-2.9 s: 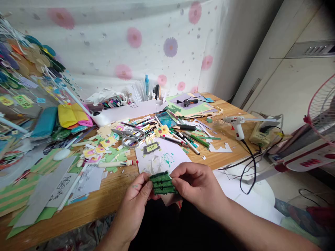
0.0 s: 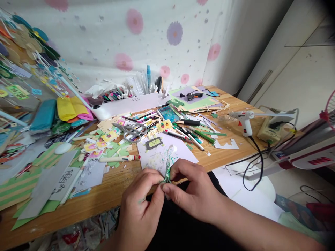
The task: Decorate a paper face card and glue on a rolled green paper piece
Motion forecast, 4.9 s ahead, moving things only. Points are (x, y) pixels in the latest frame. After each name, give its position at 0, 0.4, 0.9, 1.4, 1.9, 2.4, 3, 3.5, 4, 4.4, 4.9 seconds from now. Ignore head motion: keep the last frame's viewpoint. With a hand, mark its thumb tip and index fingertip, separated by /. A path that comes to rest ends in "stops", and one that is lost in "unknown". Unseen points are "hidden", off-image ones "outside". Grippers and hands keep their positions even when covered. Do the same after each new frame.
green rolled paper piece with white loop: (168, 172) (164, 171) (160, 172) (159, 172) (156, 174) (154, 170) (152, 174) (152, 174) (154, 176) (152, 175) (150, 174)
left hand: (161, 181)/(167, 187) (160, 184)/(167, 191) (158, 179)/(159, 185) (153, 180)/(156, 190) (151, 181)/(157, 192) (154, 179)/(155, 187) (148, 184)/(154, 188) (147, 184)/(156, 190) (152, 184)/(155, 194) (147, 185)/(153, 191) (145, 185)/(155, 192)
right hand: (166, 186)/(172, 186) (170, 180)/(170, 186) (168, 179)/(167, 188) (165, 182)/(163, 187) (163, 177)/(161, 184) (161, 179)/(160, 185) (160, 179)/(154, 183) (165, 177)/(160, 186) (165, 181)/(163, 187) (162, 181)/(159, 187) (164, 181)/(158, 188)

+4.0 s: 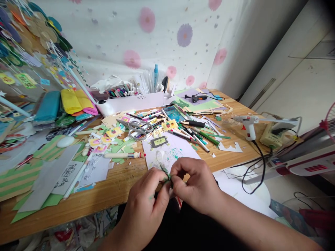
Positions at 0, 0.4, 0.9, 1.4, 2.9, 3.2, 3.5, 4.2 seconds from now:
green rolled paper piece with white loop: (165, 173) (163, 171) (162, 171) (162, 169) (157, 183) (148, 189) (139, 176) (147, 159)
left hand: (163, 181)/(168, 190) (159, 182)/(166, 187) (157, 181)/(167, 189) (159, 179)/(164, 180) (150, 179)/(151, 161) (148, 186)/(149, 186) (140, 176)/(141, 178) (145, 162)/(148, 159)
right hand: (177, 179)/(175, 184) (174, 178)/(171, 184) (175, 178)/(170, 185) (173, 180)/(170, 184) (167, 180)/(163, 188) (156, 182)/(152, 190) (147, 172)/(144, 177) (158, 157)/(152, 156)

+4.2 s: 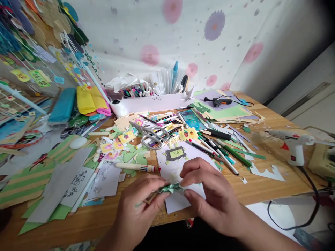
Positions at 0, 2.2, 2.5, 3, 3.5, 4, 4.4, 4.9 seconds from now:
green rolled paper piece with white loop: (171, 188) (192, 190) (188, 187) (188, 191) (189, 194) (222, 218) (209, 207) (195, 193)
long green paper strip: (252, 155) (252, 155) (252, 155) (252, 155) (245, 172) (227, 210) (227, 210) (224, 208)
left hand: (166, 188)/(171, 186) (197, 195)/(187, 184) (192, 193)/(185, 185) unknown
right hand: (187, 189)/(181, 190) (250, 182)/(249, 177) (247, 175)/(243, 173) (257, 152)/(250, 150) (256, 159)/(252, 162) (230, 207)/(226, 211) (222, 202)/(222, 207) (243, 182)/(227, 179)

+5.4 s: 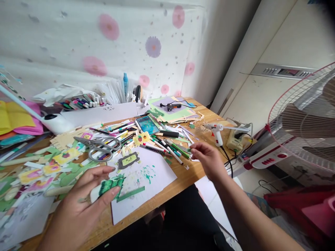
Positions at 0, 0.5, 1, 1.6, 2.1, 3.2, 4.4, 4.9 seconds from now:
green rolled paper piece with white loop: (111, 186) (156, 202) (163, 198) (148, 197) (148, 199) (136, 211) (138, 210) (129, 209)
short green paper strip: (191, 148) (163, 188) (171, 191) (158, 183) hidden (146, 201) (148, 196) (141, 194)
left hand: (118, 185)/(117, 179) (162, 202)/(167, 197) (167, 202)/(168, 205) (149, 196)/(147, 185) (149, 199)/(155, 193) (141, 210)/(146, 205) (142, 206)/(144, 200) unknown
right hand: (187, 151)/(188, 151) (161, 188)/(170, 176) (174, 186)/(176, 181) (217, 141)/(219, 133) (182, 169)/(179, 165) (150, 199)/(151, 209) (160, 188)/(159, 186) (221, 136)/(226, 132)

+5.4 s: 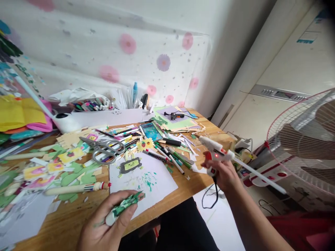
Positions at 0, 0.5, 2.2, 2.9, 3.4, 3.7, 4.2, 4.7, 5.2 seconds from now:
green rolled paper piece with white loop: (124, 212) (115, 210) (111, 202) (118, 210) outside (114, 239) (121, 219) (122, 217) (117, 212)
white hot glue gun: (216, 151) (189, 204) (218, 146) (216, 151) stops
short green paper strip: (139, 197) (132, 195) (122, 193) hidden hidden hidden hidden hidden hidden
right hand: (208, 159)/(204, 158) (178, 229)/(174, 219) (211, 148)/(213, 151) (187, 185)/(183, 183) outside/(113, 238) (123, 230)/(122, 214) (124, 217)/(130, 205) (124, 218)/(137, 204) (124, 217)/(124, 210)

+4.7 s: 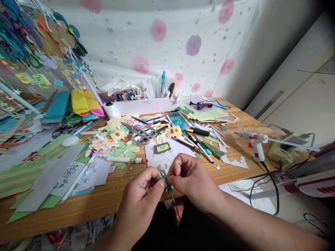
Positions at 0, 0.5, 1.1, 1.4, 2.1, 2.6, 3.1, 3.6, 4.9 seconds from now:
green rolled paper piece with white loop: (166, 182) (162, 177) (158, 175) (155, 176) (155, 175) (156, 176) (156, 176) (156, 174) (155, 173)
left hand: (163, 177)/(162, 189) (159, 180)/(160, 189) (153, 179)/(158, 188) (151, 182)/(157, 187) (152, 183)/(158, 189) (154, 183)/(161, 192) (152, 184)/(158, 192) (151, 182)/(158, 191) (152, 178)/(159, 183)
right hand: (168, 182)/(178, 175) (167, 182)/(168, 177) (168, 176)/(164, 177) (166, 181)/(164, 179) (165, 178)/(160, 173) (163, 179)/(164, 177) (161, 178)/(163, 176) (163, 180)/(163, 177) (161, 177)/(162, 172)

